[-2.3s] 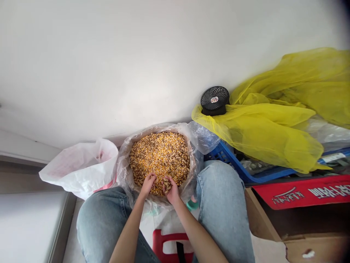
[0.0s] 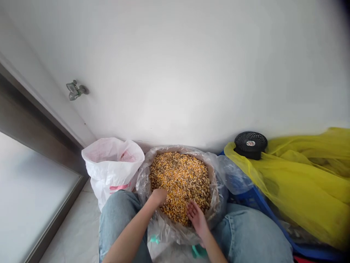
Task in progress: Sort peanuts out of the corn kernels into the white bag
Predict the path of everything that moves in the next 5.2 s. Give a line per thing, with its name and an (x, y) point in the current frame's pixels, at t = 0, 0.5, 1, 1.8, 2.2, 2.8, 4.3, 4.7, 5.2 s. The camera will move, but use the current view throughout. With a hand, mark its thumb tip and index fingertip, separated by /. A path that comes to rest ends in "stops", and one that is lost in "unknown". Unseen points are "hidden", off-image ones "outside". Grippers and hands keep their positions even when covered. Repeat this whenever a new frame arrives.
left hand: (167, 201)/(164, 198) (171, 205)/(170, 204) (184, 208)/(184, 207) (177, 193)/(178, 193) (176, 190)/(178, 189) (175, 195)/(176, 194) (170, 194)/(171, 193) stops
right hand: (192, 205)/(191, 202) (181, 208)/(182, 207) (188, 204)/(185, 203) (189, 199)/(185, 194) (181, 197)/(180, 193) (186, 189)/(183, 185) (191, 187)/(188, 188) (181, 189)/(180, 189) (182, 189)/(182, 189)

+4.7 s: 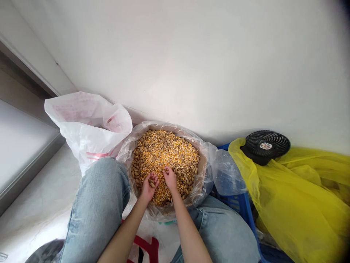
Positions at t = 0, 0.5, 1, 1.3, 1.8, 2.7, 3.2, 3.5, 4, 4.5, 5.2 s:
right hand: (164, 171)/(163, 170) (165, 171)/(165, 172) (165, 167)/(165, 168) (161, 171)/(162, 171) (163, 172)/(161, 171) (151, 180)/(150, 180) (151, 175)/(149, 175) (161, 185)/(160, 184) (157, 185)/(155, 182) (158, 195)/(155, 193) (166, 180)/(164, 179)

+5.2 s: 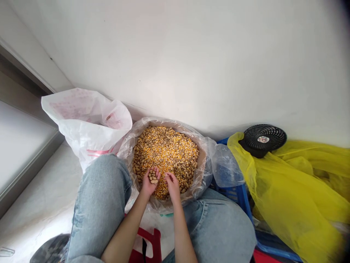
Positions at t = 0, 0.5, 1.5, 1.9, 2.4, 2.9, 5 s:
right hand: (166, 174)/(164, 173) (163, 161)/(162, 160) (159, 166)/(156, 162) (154, 172)/(153, 168) (160, 162)/(159, 156) (158, 154)/(157, 152) (149, 177)/(146, 173)

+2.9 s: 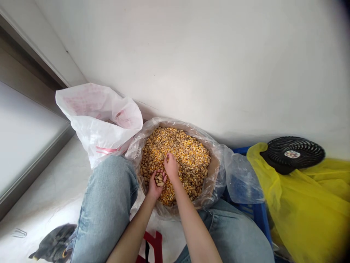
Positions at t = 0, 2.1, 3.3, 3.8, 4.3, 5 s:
handful of peanuts: hidden hidden (179, 175) (178, 178) (185, 182) (183, 180)
right hand: (167, 158)/(166, 154) (158, 182)/(154, 177) (181, 174)/(180, 168) (183, 174)/(181, 170) (190, 176)/(185, 176) (181, 173)/(178, 176)

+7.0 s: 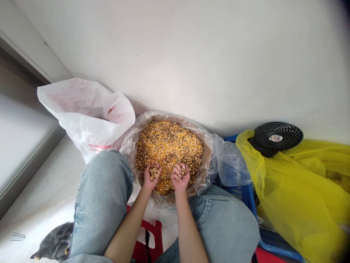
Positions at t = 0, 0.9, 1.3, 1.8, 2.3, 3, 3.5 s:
handful of peanuts: (182, 172) (185, 174) (179, 177) (176, 177) (172, 177) (169, 172) (173, 175)
right hand: (186, 166)/(185, 169) (189, 170)/(188, 170) (176, 171)/(176, 174) (166, 175)/(170, 174) (168, 176)/(169, 177) (166, 171)/(168, 168) (170, 169)/(170, 170)

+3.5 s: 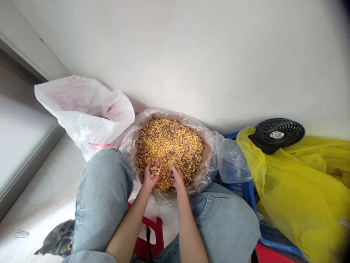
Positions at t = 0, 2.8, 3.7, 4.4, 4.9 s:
left hand: (152, 163)/(152, 162) (98, 92)/(100, 88) (151, 150)/(145, 140) (148, 154)/(150, 151) unknown
right hand: (171, 167)/(170, 168) (136, 110)/(128, 111) (163, 178)/(161, 175) unknown

